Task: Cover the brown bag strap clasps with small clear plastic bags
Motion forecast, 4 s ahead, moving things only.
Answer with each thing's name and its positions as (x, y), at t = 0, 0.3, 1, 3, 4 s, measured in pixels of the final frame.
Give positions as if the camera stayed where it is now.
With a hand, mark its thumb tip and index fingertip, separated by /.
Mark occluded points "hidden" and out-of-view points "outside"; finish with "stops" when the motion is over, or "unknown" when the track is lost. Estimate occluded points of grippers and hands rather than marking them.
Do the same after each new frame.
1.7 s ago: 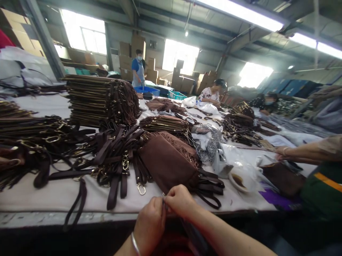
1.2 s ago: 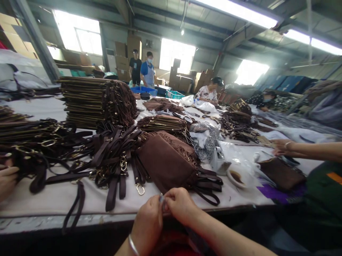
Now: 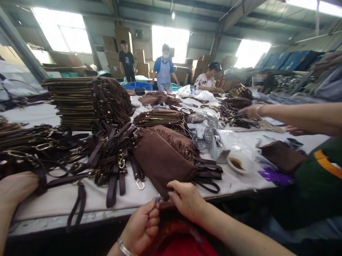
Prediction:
brown fringed bag with wrist strap: (162, 161) (162, 160) (161, 161) (161, 105) (160, 94)
small clear plastic bag: (158, 201) (156, 202) hidden (175, 123) hidden
left hand: (155, 198)/(157, 206) (155, 200)/(154, 208) (156, 199)/(153, 211) (173, 77)/(172, 81) (172, 149)/(176, 148)
right hand: (170, 195)/(165, 189) (158, 204)/(162, 202) (156, 201)/(160, 201) unknown

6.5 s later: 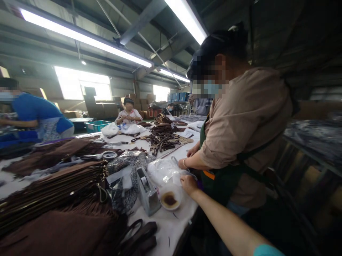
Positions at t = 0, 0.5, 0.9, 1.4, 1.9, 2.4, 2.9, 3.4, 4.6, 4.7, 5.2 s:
small clear plastic bag: hidden hidden (133, 240) outside outside outside outside outside outside outside outside

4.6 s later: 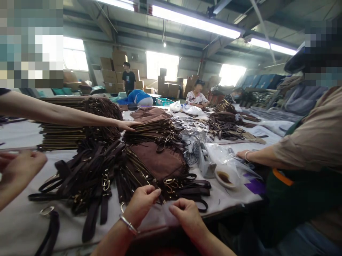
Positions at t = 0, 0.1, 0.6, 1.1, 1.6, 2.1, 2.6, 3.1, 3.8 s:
small clear plastic bag: (164, 211) (164, 211) (161, 207) (154, 197) (151, 195) (153, 187) (149, 190) (147, 186) (148, 189)
left hand: (161, 189)/(156, 199) (162, 189)/(157, 199) (159, 190)/(159, 195) (153, 191)/(151, 199) (149, 186)/(152, 192) (154, 181)/(154, 187) (153, 189)/(153, 196) (148, 186)/(151, 191) (148, 186)/(148, 194)
right hand: (171, 206)/(171, 211) (170, 206)/(171, 211) (163, 197)/(164, 203) (155, 192)/(159, 199) (153, 190)/(155, 198) (158, 194)/(155, 192) (152, 195)/(151, 198) (150, 184)/(149, 183) (150, 190)/(154, 190)

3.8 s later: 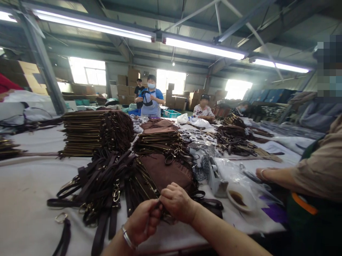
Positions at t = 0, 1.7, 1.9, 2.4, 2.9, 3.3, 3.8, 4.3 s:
small clear plastic bag: (159, 203) hidden (162, 203) (161, 208) (161, 208) (162, 209) (162, 209) (164, 207)
right hand: (161, 205)/(164, 204) (221, 189)/(221, 195) (190, 199)/(190, 206) (163, 203)/(163, 210) (165, 209)/(161, 217) (166, 213)/(161, 219) (166, 211)/(163, 217) (165, 211)/(165, 219)

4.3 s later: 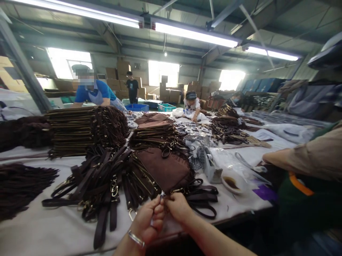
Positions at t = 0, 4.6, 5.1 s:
clear plastic sleeve bag: hidden (194, 138) (188, 143)
right hand: (163, 200)/(164, 208) (190, 145)/(192, 144) (187, 149)/(185, 152)

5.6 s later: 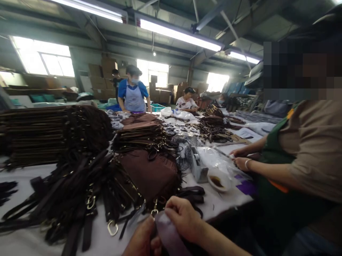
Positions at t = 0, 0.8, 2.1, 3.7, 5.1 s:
clear plastic sleeve bag: (169, 233) (183, 247) outside (161, 220) (158, 207)
left hand: (159, 218)/(163, 226) outside (163, 203)/(163, 206) (164, 223)/(170, 229) (160, 199)/(162, 207)
right hand: (167, 213)/(166, 217) (179, 234)/(182, 239) outside (156, 199)/(157, 207) (158, 207)/(161, 218)

